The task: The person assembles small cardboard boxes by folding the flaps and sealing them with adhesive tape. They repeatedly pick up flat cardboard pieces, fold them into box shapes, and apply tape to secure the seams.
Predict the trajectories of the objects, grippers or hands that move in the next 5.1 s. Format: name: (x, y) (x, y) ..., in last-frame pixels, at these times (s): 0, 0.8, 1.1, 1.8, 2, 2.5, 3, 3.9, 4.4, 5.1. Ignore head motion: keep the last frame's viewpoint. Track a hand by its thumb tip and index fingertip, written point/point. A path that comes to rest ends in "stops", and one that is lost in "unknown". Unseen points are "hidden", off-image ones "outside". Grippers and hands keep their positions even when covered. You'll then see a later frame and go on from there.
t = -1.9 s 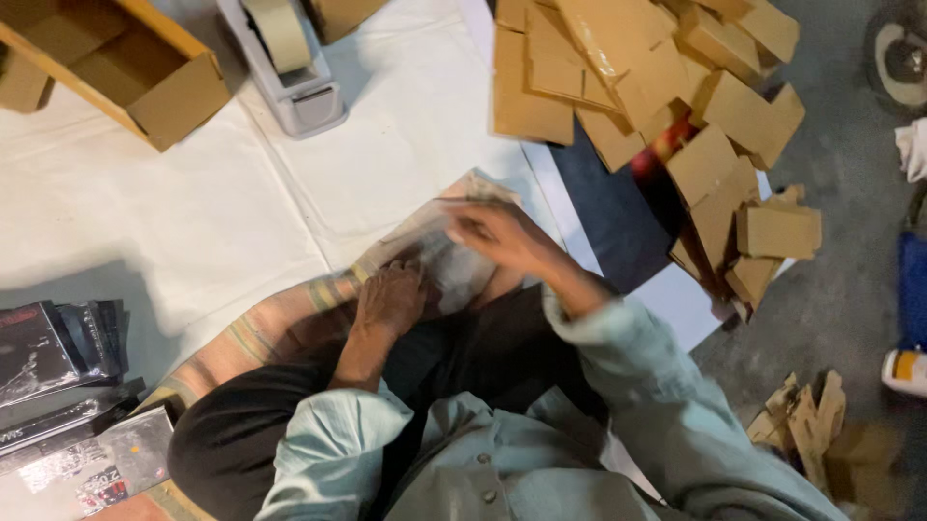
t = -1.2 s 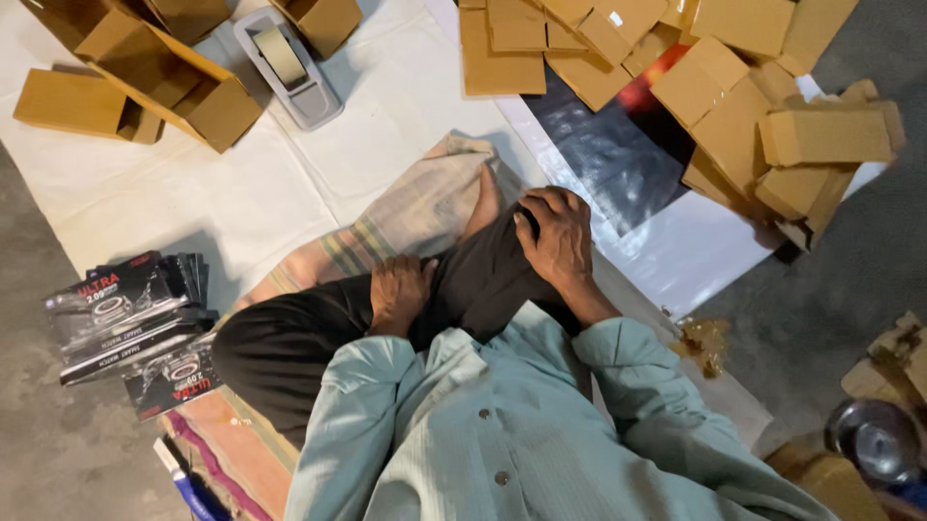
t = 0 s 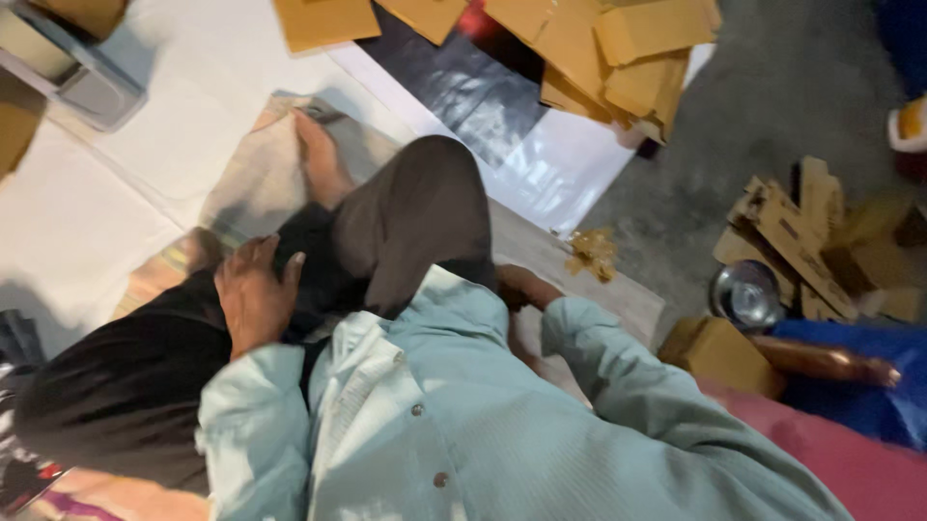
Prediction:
small brown cardboard box: (326, 22) (326, 22) (326, 22) (326, 22) (326, 22) outside (162, 143) (188, 136) (188, 112) (215, 94)
left hand: (301, 255)/(274, 233) (173, 441)/(176, 442) (169, 445)/(167, 449) (92, 353)/(35, 384) (98, 310)/(40, 348) (91, 315)/(46, 349) (56, 364)/outside (201, 195)/(93, 167) (205, 193)/(170, 183) (247, 186)/(238, 167)
right hand: (488, 295)/(498, 303) (503, 278)/(506, 288) (501, 280)/(507, 289) (396, 18)/(401, 34) outside/(369, 11) (351, 10)/(348, 14) (241, 232)/(258, 212) (273, 241)/(290, 229) (252, 184)/(266, 150) (252, 161)/(257, 140)

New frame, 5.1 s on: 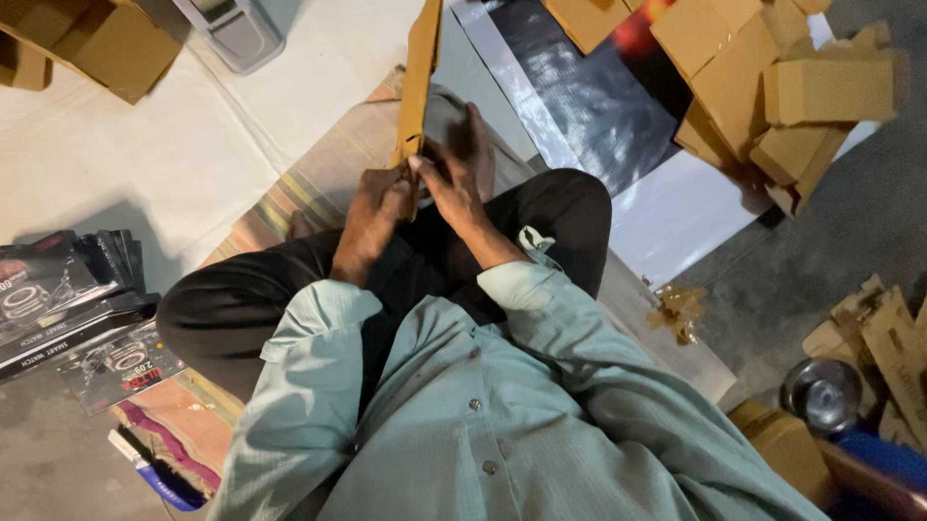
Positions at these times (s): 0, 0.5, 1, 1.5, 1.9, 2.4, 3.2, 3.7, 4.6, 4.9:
small brown cardboard box: (419, 94) (387, 107) (371, 120) (336, 126) (329, 169) (332, 161) (357, 168) (358, 163) (368, 168) (316, 108)
left hand: (410, 185)/(402, 163) (419, 118)/(382, 92) (367, 150)/(342, 110) (365, 210)/(282, 159) (314, 188)/(258, 183) (276, 178)/(260, 174) (307, 163)/(281, 136) (359, 207)/(322, 158) (377, 231)/(312, 145) (336, 172)/(247, 99)
right hand: (417, 161)/(424, 140) (412, 168)/(418, 154) (424, 169)/(431, 166) (394, 110)/(401, 108) (375, 108)/(362, 103) (396, 160)/(403, 119) (404, 183)/(408, 147) (405, 150)/(412, 113) (412, 138)/(412, 122) (358, 69)/(360, 39)

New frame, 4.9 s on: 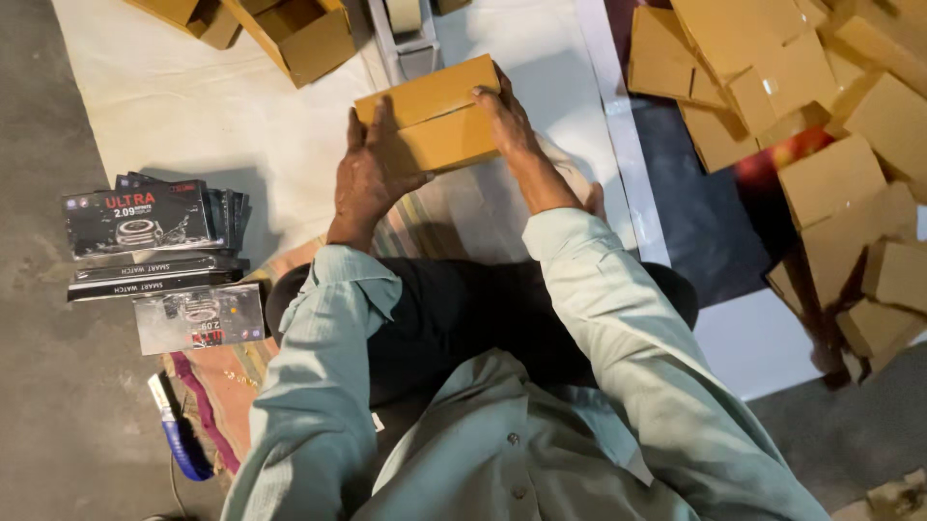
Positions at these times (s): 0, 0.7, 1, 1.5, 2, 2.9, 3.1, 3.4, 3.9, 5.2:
small brown cardboard box: (432, 119) (444, 102) (448, 113) (447, 114) (461, 173) stops
strip of clear adhesive tape: hidden hidden hidden hidden hidden hidden hidden (416, 8) (421, 69) (433, 71)
left hand: (432, 182)/(379, 95) (411, 70)/(399, 63) (443, 70)/(405, 67) (428, 57)/(377, 91) (434, 79)/(408, 88) (405, 66)/(407, 44) (407, 70)/(405, 43) (383, 62)/(410, 44) (378, 59)/(406, 53) (415, 53)/(425, 59)
right hand: (480, 95)/(488, 67) (469, 68)/(500, 32) (432, 10)/outside (470, 51)/(480, 50) (493, 95)/(526, 77) (419, 14)/(426, 28) (416, 4)/(425, 14) (424, 25)/(425, 35) (430, 85)/(449, 76) (435, 102)/(447, 93)

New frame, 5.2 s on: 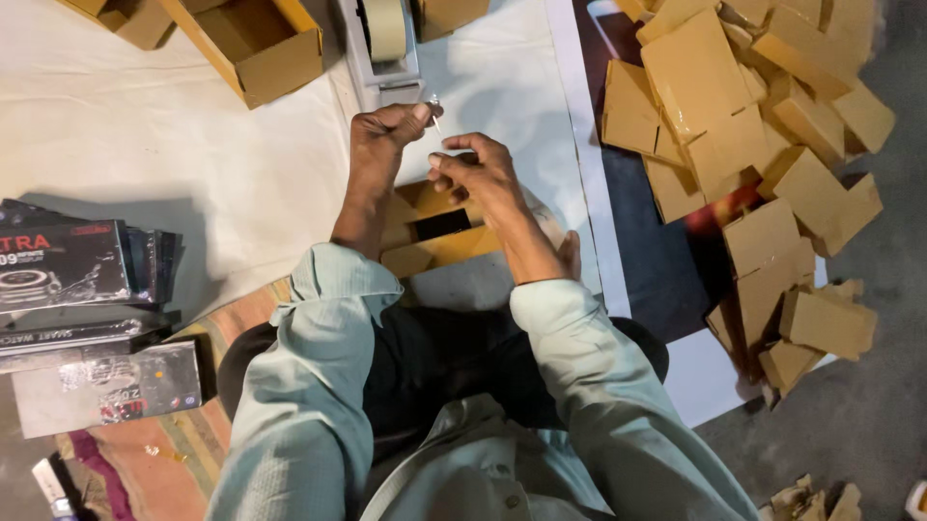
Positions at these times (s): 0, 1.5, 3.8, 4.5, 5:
small brown cardboard box: (439, 227) (385, 206) (378, 199) (386, 195) (383, 192)
strip of clear adhesive tape: (437, 127) (429, 241) (403, 208) (395, 210) (405, 209)
left hand: (424, 109)/(431, 113) (406, 250)/(388, 227) (391, 237)/(363, 215) (390, 251)/(352, 229) (347, 222)/(319, 217)
right hand: (436, 160)/(446, 147) (437, 207)/(434, 177) (434, 207)/(420, 176) (416, 256)/(377, 214) (396, 281)/(366, 218)

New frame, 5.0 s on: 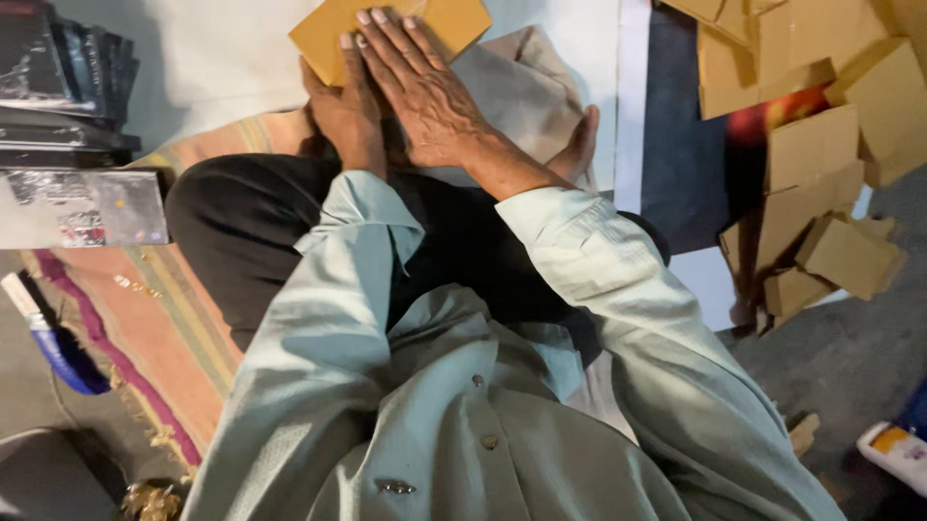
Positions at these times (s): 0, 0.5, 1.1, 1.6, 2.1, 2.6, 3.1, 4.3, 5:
small brown cardboard box: (391, 32) (389, 36) (390, 33) (389, 34) (402, 39) (386, 27) (393, 44) (388, 42) (444, 46)
left hand: (343, 44)/(313, 41) (363, 34)/(276, 34) (388, 39)/(275, 22) (396, 41)/(280, 23) (355, 38)/(286, 22) (318, 53)/(290, 31) (331, 48)/(296, 31) (328, 48)/(296, 34) outside
right hand: (396, 126)/(362, 26) (455, 81)/outside (478, 56)/outside (471, 55)/outside (430, 65)/outside (375, 95)/(379, 10) (400, 158)/(399, 73) (440, 4)/outside outside

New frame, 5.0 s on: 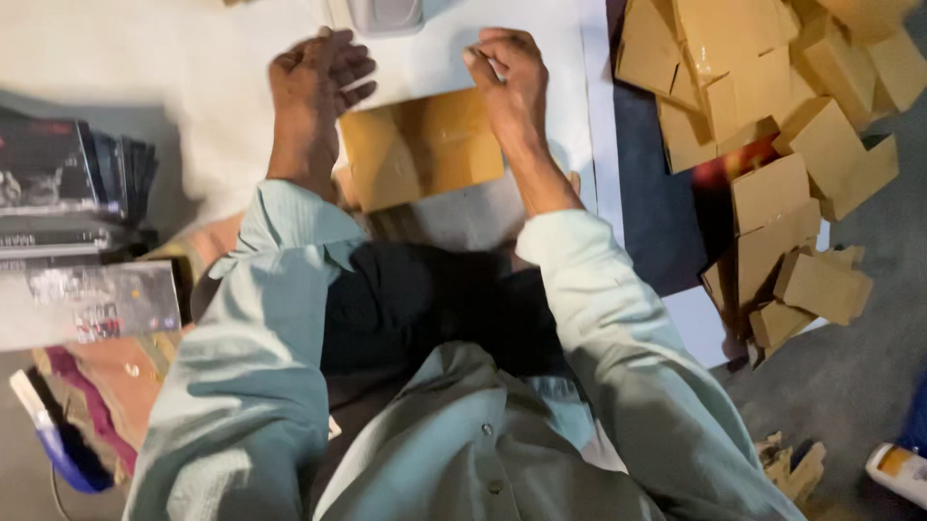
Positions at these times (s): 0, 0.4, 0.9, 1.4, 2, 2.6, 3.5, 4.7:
small brown cardboard box: (423, 146) (423, 146) (423, 146) (423, 146) (423, 146) (423, 146) (400, 158) (379, 159)
strip of clear adhesive tape: hidden outside (409, 4) (402, 38) (407, 67) (444, 149) (440, 162) hidden
left hand: (323, 34)/(349, 40) (340, 3)/(397, 31) outside/(399, 21) outside/(403, 16) (403, 50)/(386, 65) (450, 132)/(444, 124) (446, 145)/(417, 91) (308, 122)/(319, 120)
right hand: (469, 58)/(473, 52) outside/(422, 0) outside (408, 45)/(431, 38) (416, 63)/(427, 47) (454, 157)/(457, 154) (448, 189)/(468, 207) (372, 139)/(393, 98)

